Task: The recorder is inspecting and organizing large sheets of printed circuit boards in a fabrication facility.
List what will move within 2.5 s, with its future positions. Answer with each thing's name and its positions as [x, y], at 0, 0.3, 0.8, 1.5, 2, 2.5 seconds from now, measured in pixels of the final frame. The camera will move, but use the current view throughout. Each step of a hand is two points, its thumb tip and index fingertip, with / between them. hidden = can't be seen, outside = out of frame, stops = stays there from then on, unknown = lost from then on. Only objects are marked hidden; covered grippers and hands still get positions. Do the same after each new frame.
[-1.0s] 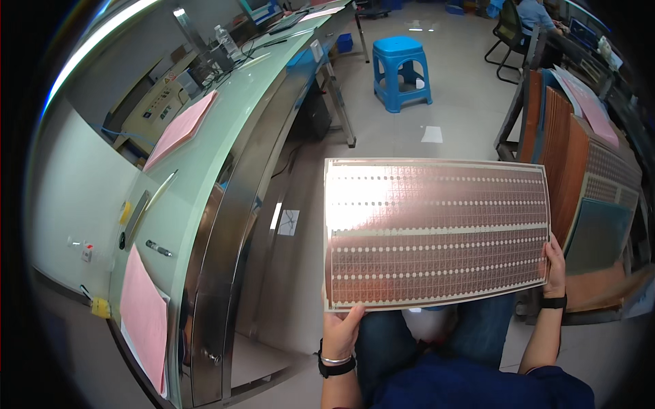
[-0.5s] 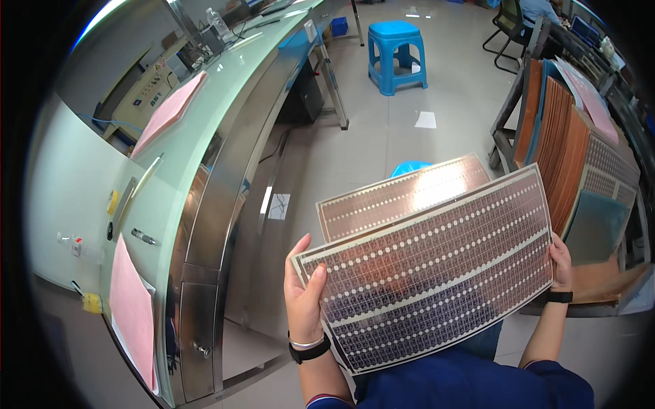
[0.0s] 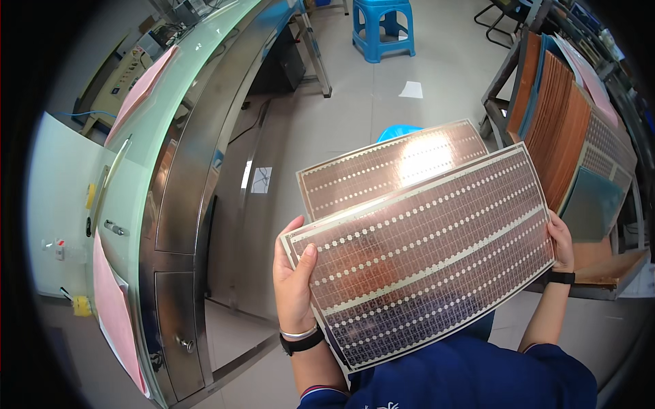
copper printed circuit board sheet: [431, 264] [430, 265] [429, 263] [428, 254] [418, 253] [420, 253]
left hand: [313, 245]/[302, 221] [312, 249]/[299, 225] [311, 252]/[299, 227] [338, 248]/[331, 232] stops
right hand: [549, 222]/[538, 208] [550, 223]/[538, 208] [550, 223]/[540, 207] [398, 247]/[385, 239] stops

